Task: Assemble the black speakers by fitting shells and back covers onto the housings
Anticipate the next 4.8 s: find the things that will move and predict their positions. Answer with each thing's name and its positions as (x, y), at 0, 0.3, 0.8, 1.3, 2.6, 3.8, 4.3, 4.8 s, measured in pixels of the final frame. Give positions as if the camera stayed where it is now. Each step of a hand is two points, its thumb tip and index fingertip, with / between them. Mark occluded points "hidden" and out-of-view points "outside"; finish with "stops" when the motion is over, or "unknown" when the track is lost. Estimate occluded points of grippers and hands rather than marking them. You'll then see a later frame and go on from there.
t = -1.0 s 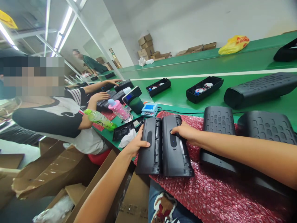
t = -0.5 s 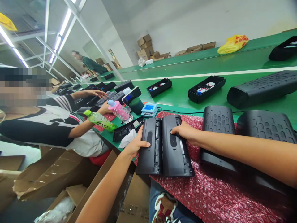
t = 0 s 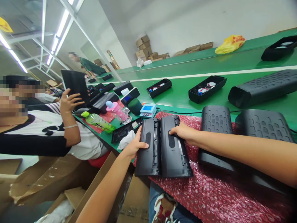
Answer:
left hand: (148, 145)/(143, 126) (148, 145)/(143, 125) (148, 145)/(143, 125) (147, 145)/(143, 125) (147, 145)/(143, 125) (147, 145)/(143, 126) (157, 146)/(141, 128) (155, 145)/(141, 129)

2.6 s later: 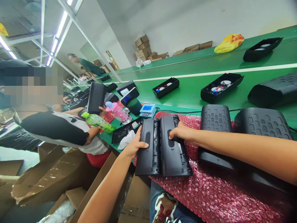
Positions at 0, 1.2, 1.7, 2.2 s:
left hand: (147, 145)/(143, 125) (147, 145)/(143, 126) (157, 146)/(141, 128) (155, 145)/(142, 129)

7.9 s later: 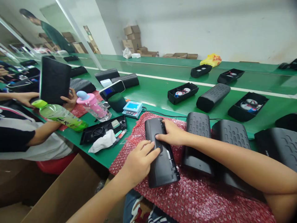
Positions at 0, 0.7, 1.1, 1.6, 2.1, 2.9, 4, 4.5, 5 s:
left hand: (148, 154)/(159, 150) (144, 156)/(153, 151) (146, 154)/(156, 149) (145, 154)/(156, 149) (146, 154)/(157, 148) (157, 150)/(153, 157) (151, 152)/(151, 158) (155, 153)/(151, 160) (155, 153)/(150, 161)

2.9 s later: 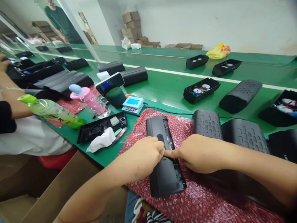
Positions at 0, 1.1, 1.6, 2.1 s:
left hand: (161, 153)/(156, 160) (155, 155)/(154, 162) (158, 156)/(154, 164) (159, 156)/(153, 165)
right hand: (187, 158)/(162, 151) (192, 159)/(163, 151) stops

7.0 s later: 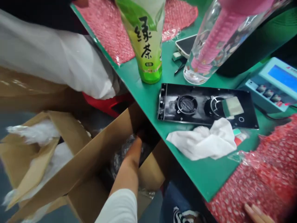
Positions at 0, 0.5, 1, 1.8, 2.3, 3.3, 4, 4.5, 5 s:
black textured back cover: hidden hidden (101, 166) hidden hidden outside outside hidden hidden

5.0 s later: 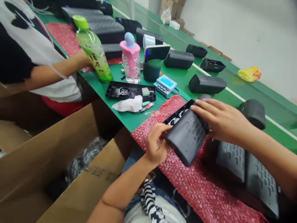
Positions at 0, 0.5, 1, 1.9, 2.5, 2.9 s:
black speaker housing with drivers: (179, 119) (177, 128) (177, 129) (194, 125) (182, 118) (176, 111)
black textured back cover: (190, 131) (181, 122) (181, 123) (200, 119) (190, 115) (180, 119)
black textured speaker: (227, 158) (227, 158) (227, 158) (227, 158) (227, 148) (216, 139)
left hand: (169, 136)/(167, 128) (175, 145)/(164, 117) (178, 146)/(164, 119) (197, 115)/(195, 98) (193, 125)/(194, 101) (185, 112)/(179, 97)
right hand: (204, 126)/(190, 107) (198, 119)/(182, 106) (198, 121)/(181, 107) (222, 93)/(226, 75) (236, 139)/(243, 124) (220, 122)/(224, 126)

